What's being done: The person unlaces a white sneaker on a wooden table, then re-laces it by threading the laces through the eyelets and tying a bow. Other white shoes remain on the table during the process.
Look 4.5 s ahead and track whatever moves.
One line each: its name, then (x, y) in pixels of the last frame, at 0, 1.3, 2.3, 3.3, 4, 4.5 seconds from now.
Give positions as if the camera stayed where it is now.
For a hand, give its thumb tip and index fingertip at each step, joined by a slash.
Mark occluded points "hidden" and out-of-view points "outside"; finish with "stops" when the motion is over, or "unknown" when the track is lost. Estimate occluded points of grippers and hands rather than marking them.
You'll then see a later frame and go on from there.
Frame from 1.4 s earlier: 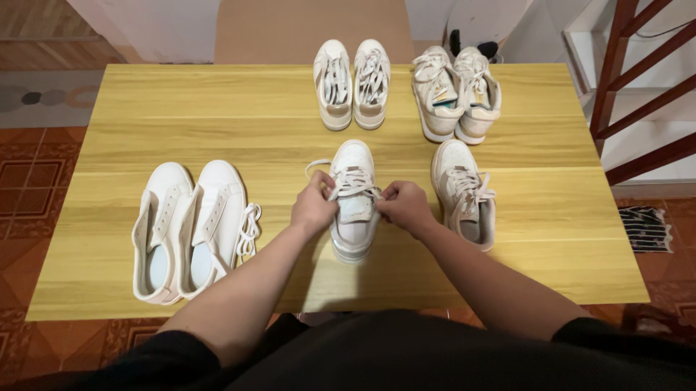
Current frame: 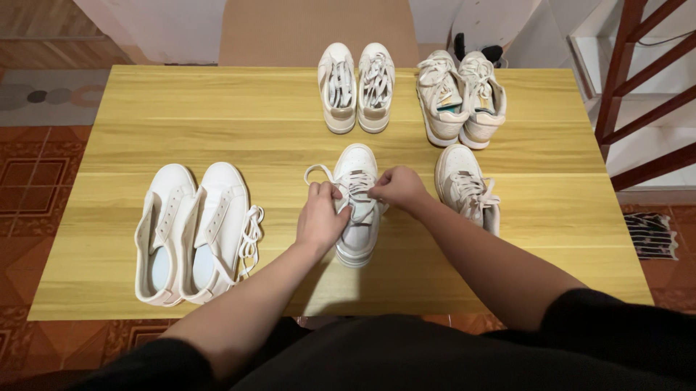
white shoelace: (355, 187) (363, 188) (365, 195) (366, 203) (365, 195) (359, 188)
left hand: (350, 209)/(337, 196) (351, 165)/(349, 161) (362, 173)/(363, 173) (371, 191)/(376, 184) (360, 170)/(360, 170) (346, 186)/(347, 164)
right hand: (372, 194)/(382, 194) (373, 219)/(381, 224) stops

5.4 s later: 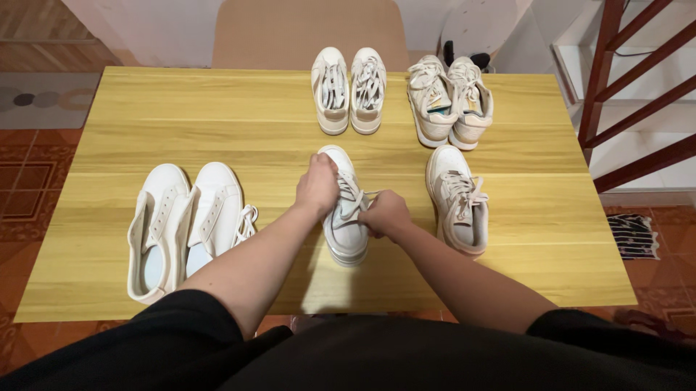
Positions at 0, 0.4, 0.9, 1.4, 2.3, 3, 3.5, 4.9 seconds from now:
left hand: (332, 173)/(329, 166) (320, 161)/(323, 164) (328, 201)/(309, 196) (338, 215)/(319, 202) (337, 213)/(321, 201) (335, 212)/(322, 200) (336, 207)/(325, 195) (332, 216)/(321, 210)
right hand: (358, 217)/(368, 226) (358, 220)/(367, 224) (358, 197)/(364, 195) (382, 175)/(382, 179) (366, 192)/(373, 197) (412, 178)/(415, 177) (394, 168)/(393, 174) (336, 194)/(334, 192)

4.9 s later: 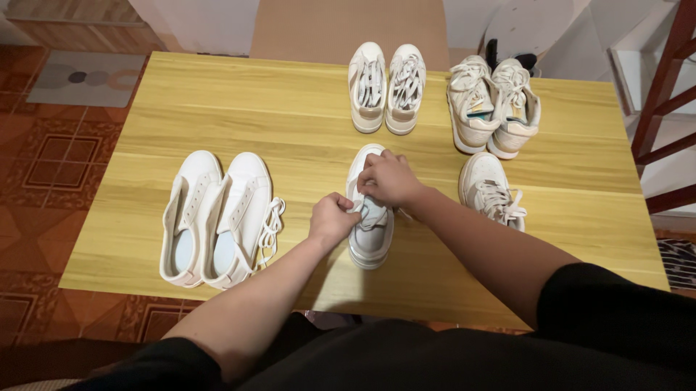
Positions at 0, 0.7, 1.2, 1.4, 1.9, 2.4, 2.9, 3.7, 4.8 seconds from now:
white shoelace: (369, 199) (373, 187) (366, 193) (364, 197) (371, 188) (378, 182) (363, 196) (371, 189) (373, 184)
left hand: (359, 216)/(349, 209) (361, 218)/(351, 211) (360, 217)/(349, 210) (360, 217)/(349, 209) (359, 216)/(349, 209) (358, 217)/(348, 209) (359, 218)/(348, 210) (360, 217)/(349, 209) (348, 186)/(346, 191)
right hand: (365, 193)/(363, 191) (379, 168)/(379, 169) (369, 186)/(352, 180) (367, 197)/(360, 195) (365, 171)/(364, 169) (388, 151)/(386, 148) (366, 200)/(356, 197) (371, 173)/(369, 174) (385, 215)/(399, 210)

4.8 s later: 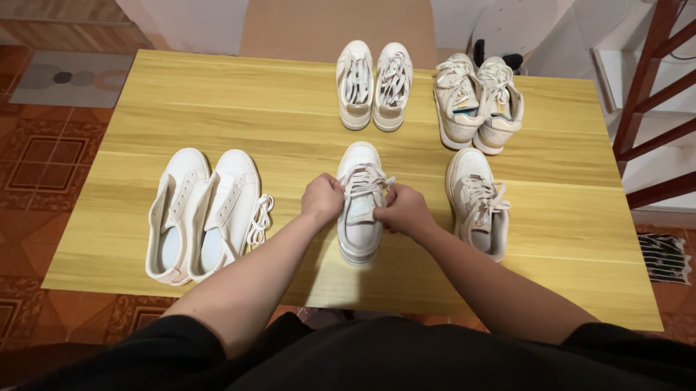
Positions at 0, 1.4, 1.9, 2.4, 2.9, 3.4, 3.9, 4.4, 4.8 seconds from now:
left hand: (339, 184)/(337, 189) (339, 192)/(336, 198) (322, 184)/(334, 191) (342, 184)/(340, 191) (293, 162)/(303, 167) (345, 184)/(334, 172) (359, 198)/(352, 184) (364, 199)/(348, 184) (351, 197)/(341, 184)
right hand: (375, 212)/(389, 207) (379, 212)/(394, 209) (379, 211)/(394, 210) (381, 209)/(394, 211) (381, 210)/(395, 212) (380, 211)/(392, 210) (387, 191)/(388, 185) (370, 230)/(367, 226) (389, 204)/(392, 196)

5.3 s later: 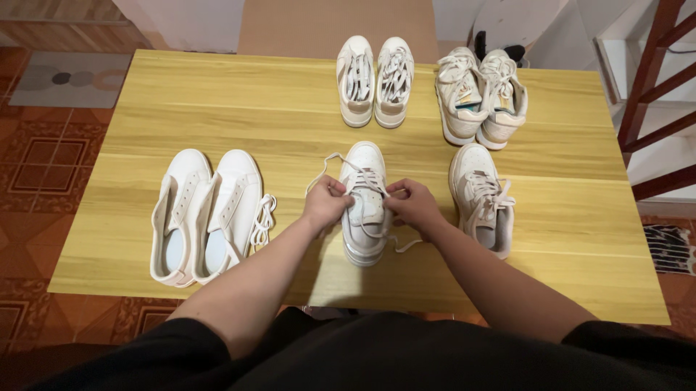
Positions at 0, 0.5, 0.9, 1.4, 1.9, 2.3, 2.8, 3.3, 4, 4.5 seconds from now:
left hand: (353, 200)/(343, 189) (364, 189)/(362, 169) (364, 201)/(370, 197) (358, 208)/(349, 187) (359, 208)/(346, 192) (362, 212)/(344, 196) (361, 213)/(344, 197) (362, 213)/(345, 197) (362, 211)/(345, 197) (356, 213)/(336, 189)
right hand: (386, 203)/(388, 194) (382, 185)/(383, 186) (384, 181)/(386, 185) (382, 186)/(383, 188) (387, 176)/(385, 183) (382, 183)/(385, 185) (385, 183)/(386, 187) (395, 175)/(391, 181) (395, 168)/(395, 173) (379, 182)/(385, 183)

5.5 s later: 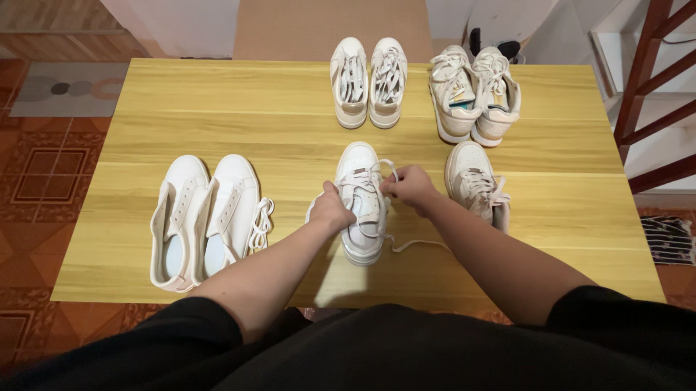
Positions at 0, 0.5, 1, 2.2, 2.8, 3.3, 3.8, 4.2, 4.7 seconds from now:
left hand: (352, 219)/(332, 193) (349, 216)/(328, 194) (359, 201)/(345, 203) stops
right hand: (382, 187)/(382, 189) (428, 162)/(436, 162) (392, 181)/(401, 191) (381, 186)/(383, 191) (397, 180)/(400, 185) (433, 158)/(433, 164) (384, 184)/(386, 189) (431, 176)/(418, 175) (436, 150)/(433, 155)

